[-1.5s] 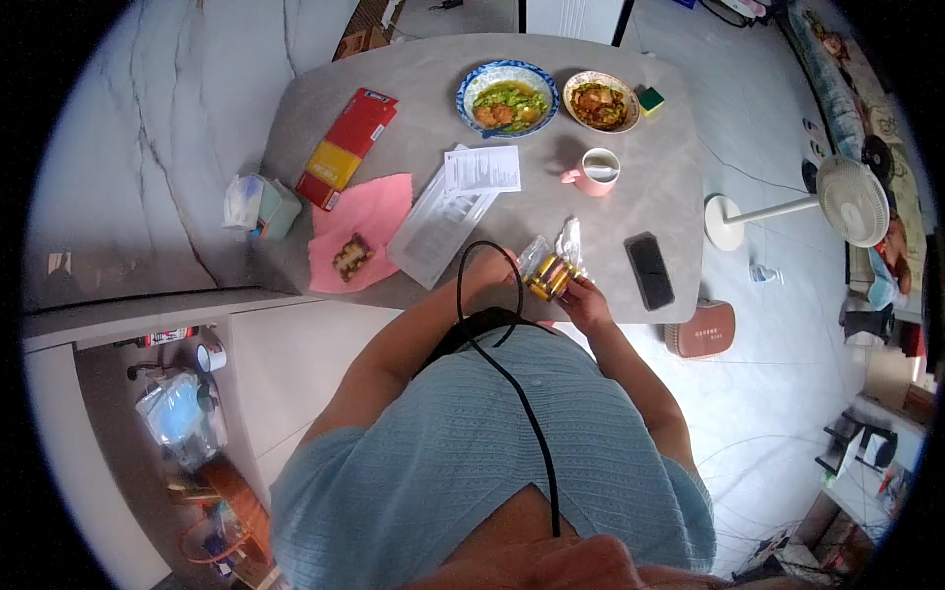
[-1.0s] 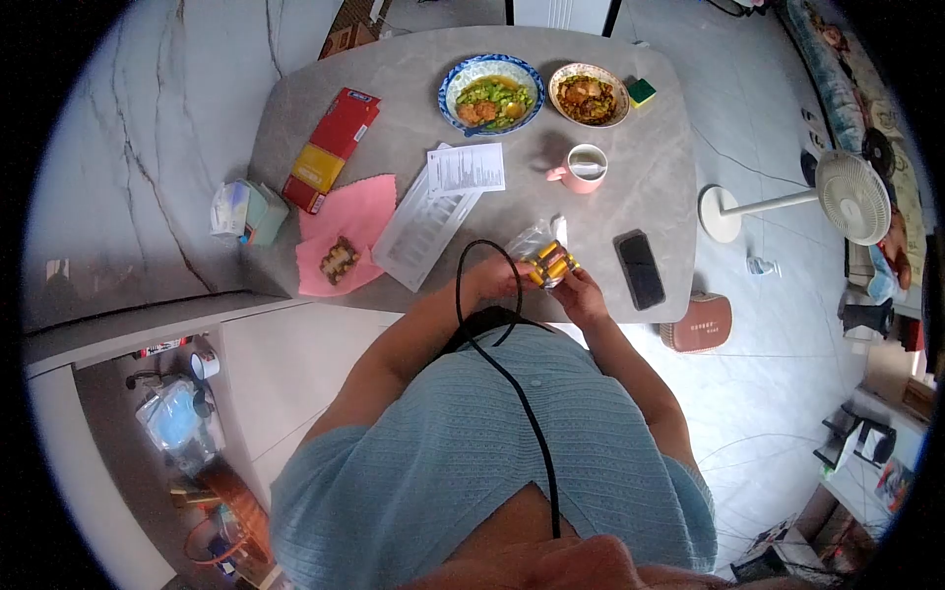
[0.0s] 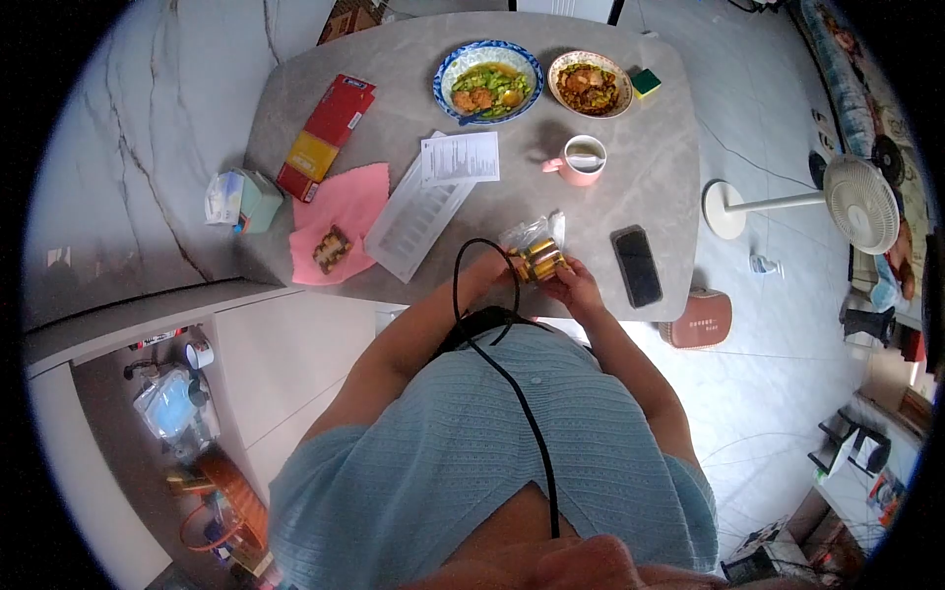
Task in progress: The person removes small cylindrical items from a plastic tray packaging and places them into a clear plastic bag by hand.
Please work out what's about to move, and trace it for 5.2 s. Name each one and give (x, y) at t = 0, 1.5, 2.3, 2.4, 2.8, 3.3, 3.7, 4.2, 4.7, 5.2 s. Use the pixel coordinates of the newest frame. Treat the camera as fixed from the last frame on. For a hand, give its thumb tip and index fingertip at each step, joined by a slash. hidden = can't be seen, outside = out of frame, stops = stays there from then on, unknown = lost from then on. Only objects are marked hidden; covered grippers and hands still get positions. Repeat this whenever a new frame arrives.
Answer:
clear plastic bag of yellow-capped vials: (331, 248) (331, 248) (326, 247) (326, 250) (336, 241) (335, 241) (339, 237) (344, 231) (346, 229) (350, 224)
left hand: (527, 257)/(532, 255) (523, 260)/(518, 259) (332, 258)/(327, 255) (321, 266)/(311, 261) (342, 247)/(321, 234) (334, 254)/(326, 233) (342, 254)/(332, 230) (337, 252)/(319, 230) (318, 243)/(324, 231) (314, 241)/(320, 234)
right hand: (561, 266)/(554, 261) (563, 316)/(563, 307) (495, 306)/(495, 295) (484, 305)/(485, 294) (455, 305)/(459, 294) (423, 281)/(425, 272) (356, 251)/(360, 243) (341, 240)/(344, 240) (352, 232)/(350, 231) (360, 230)/(356, 226)

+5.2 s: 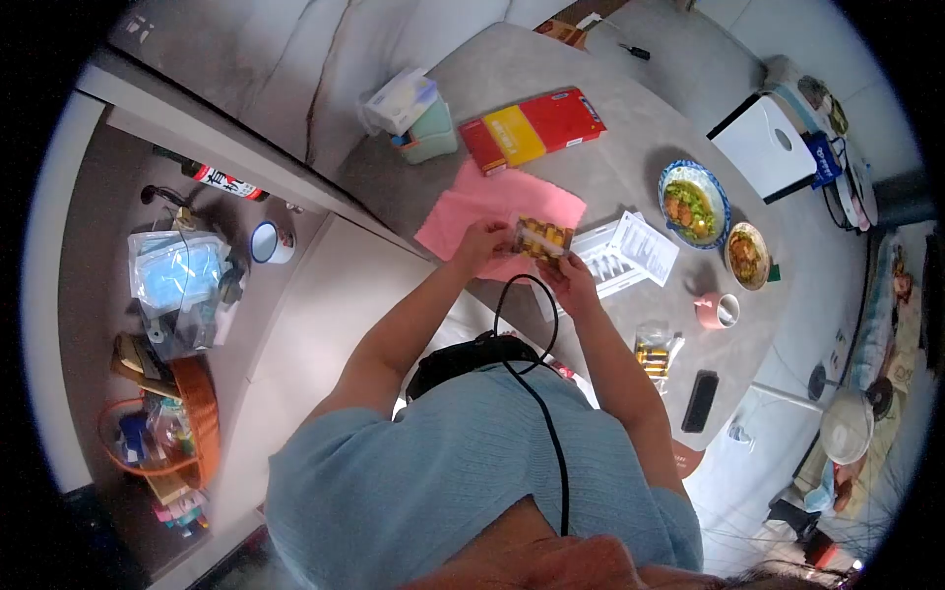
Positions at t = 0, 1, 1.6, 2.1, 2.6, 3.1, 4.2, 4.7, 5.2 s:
clear plastic bag of yellow-capped vials: (543, 239) (513, 229) (510, 229) (499, 227) (500, 226) (499, 226) (525, 224) stops
small brown vial with yellow cap: hidden hidden hidden hidden hidden hidden (573, 285) (655, 389) (692, 389)
narrow white strip packet: (539, 239) (510, 225) (511, 225) hidden hidden hidden (521, 224) stops
left hand: (509, 230)/(514, 226) (489, 230)/(497, 230) (492, 226)/(497, 229) (493, 231)/(494, 225) (497, 225)/(493, 217) (492, 217)/(495, 214) (570, 281)/(571, 279) (648, 332)/(649, 327) (658, 342)/(658, 337)
right hand: (562, 257)/(555, 248) (533, 233)/(527, 230) (531, 230)/(527, 228) (506, 210)/(507, 194) (500, 214)/(498, 208) (498, 211)/(500, 209) (569, 301)/(574, 292) (652, 396)/(656, 387) (687, 395)/(691, 390)

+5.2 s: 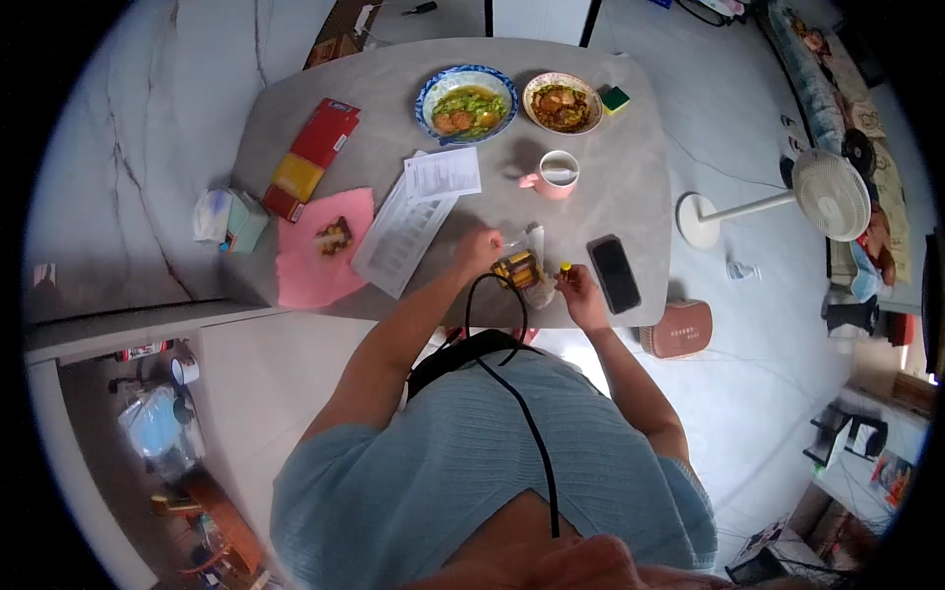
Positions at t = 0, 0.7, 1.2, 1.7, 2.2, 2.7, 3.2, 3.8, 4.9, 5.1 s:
clear plastic bag of yellow-labelled vials: (515, 268) (521, 272) (512, 274) (507, 279) (512, 277) (519, 273) (521, 270) (523, 268) (508, 275) (498, 282)
small brown vial with yellow cap: (564, 271) (532, 239) (513, 263) (505, 269) hidden hidden hidden hidden hidden hidden
left hand: (501, 249)/(498, 245) (509, 270)/(504, 266) (508, 276)/(504, 271) (510, 282)/(509, 271) (507, 275)/(508, 267) (509, 273)/(500, 270) (509, 270)/(504, 264) (506, 267)/(506, 261) (486, 260)/(488, 257) (481, 268)/(483, 255)
right hand: (561, 280)/(565, 272) (534, 245)/(535, 238) (526, 265)/(520, 257) (525, 271)/(519, 261) (517, 268)/(517, 254) (522, 269)/(534, 268) (538, 261)/(539, 263) (539, 253)/(540, 258) (524, 256)/(515, 254) (516, 256)/(509, 256)

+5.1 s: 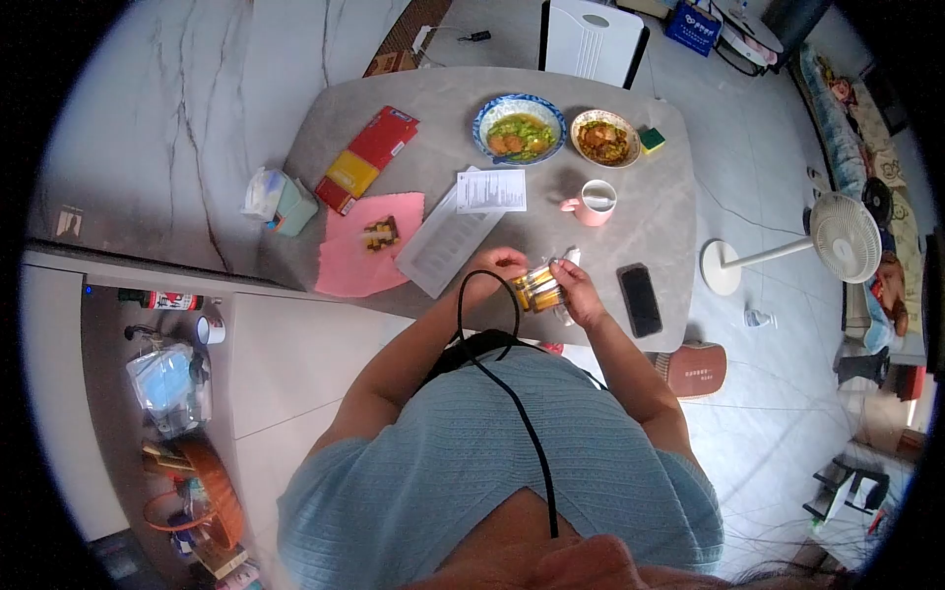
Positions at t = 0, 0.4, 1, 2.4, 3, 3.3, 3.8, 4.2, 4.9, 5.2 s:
clear plastic bag of yellow-labelled vials: (537, 286) (518, 283) (499, 286) (509, 266) (509, 261) (508, 264) (505, 269) (501, 271) (505, 295) (503, 297)
left hand: (524, 270)/(526, 261) (499, 265)/(504, 266) (487, 265)/(491, 263) (490, 241)/(494, 242) (488, 238)/(492, 239) (488, 241)/(492, 243) (486, 244)/(494, 249) (480, 244)/(487, 251) (486, 272)/(488, 271) (464, 272)/(466, 272)
right hand: (555, 266)/(549, 265) (539, 264)/(533, 264) (523, 266)/(516, 267) (528, 264)/(517, 261) (523, 272)/(516, 261) (527, 266)/(517, 261) (526, 269)/(516, 266) (521, 272)/(511, 267) (524, 293)/(515, 288) (518, 295)/(511, 289)

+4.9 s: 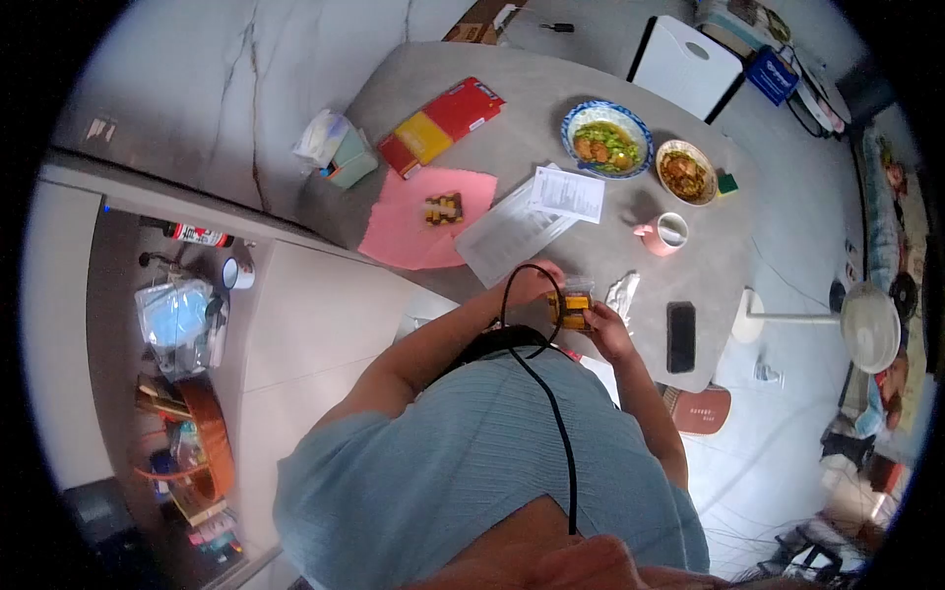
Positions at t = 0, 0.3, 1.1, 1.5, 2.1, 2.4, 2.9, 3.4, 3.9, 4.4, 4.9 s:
clear plastic bag of yellow-labelled vials: (570, 308) (564, 308) (538, 311) (521, 308) (567, 310) (607, 320) (596, 312) (571, 303) (529, 291) (518, 294) (540, 293)
narrow white strip packet: (440, 208) (440, 208) (435, 214) (432, 217) (440, 217) (439, 218) (432, 223) (410, 230) (464, 233) (506, 263) (482, 255)
left hand: (561, 282)/(559, 280) (536, 275)/(536, 275) (440, 229)/(425, 210) (422, 223)/(411, 221) (422, 221)/(421, 222) (420, 219)/(419, 218) (418, 226)/(418, 226) (395, 235)/(396, 233) (442, 235)/(445, 234) (483, 261)/(486, 256) (465, 257)/(465, 254)
right hand: (588, 309)/(579, 302) (582, 310)/(574, 302) (555, 315)/(547, 305) (535, 312)/(529, 302) (580, 319)/(577, 309) (616, 328)/(615, 320) (606, 322)/(605, 312) (584, 311)/(582, 301) (544, 296)/(539, 287) (535, 302)/(532, 292) (552, 301)/(548, 292)

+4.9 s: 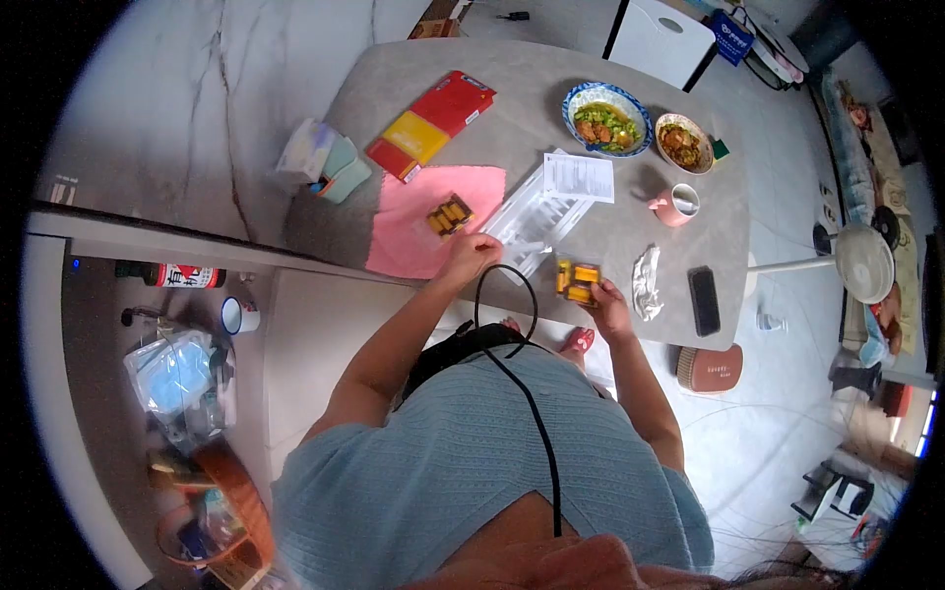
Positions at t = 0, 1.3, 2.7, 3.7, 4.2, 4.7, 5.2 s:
clear plastic bag of yellow-labelled vials: (579, 280) (632, 287) (576, 283) (566, 285) (561, 288) (559, 294) (557, 285)
narrow white strip packet: (518, 249) (499, 273) (539, 250) (542, 247) (564, 265) (563, 274) (559, 260)
left hand: (502, 254)/(501, 251) (477, 269)/(481, 266) (511, 249)/(512, 245) (520, 245)/(517, 239) (539, 260)/(539, 256) (537, 272)/(537, 267) (536, 254)/(540, 252)
right hand: (594, 286)/(586, 278) (644, 293)/(641, 283) (595, 290)/(589, 279) (586, 291)/(578, 278) (580, 292)/(574, 279) (583, 287)/(572, 278) (578, 278)/(568, 272)

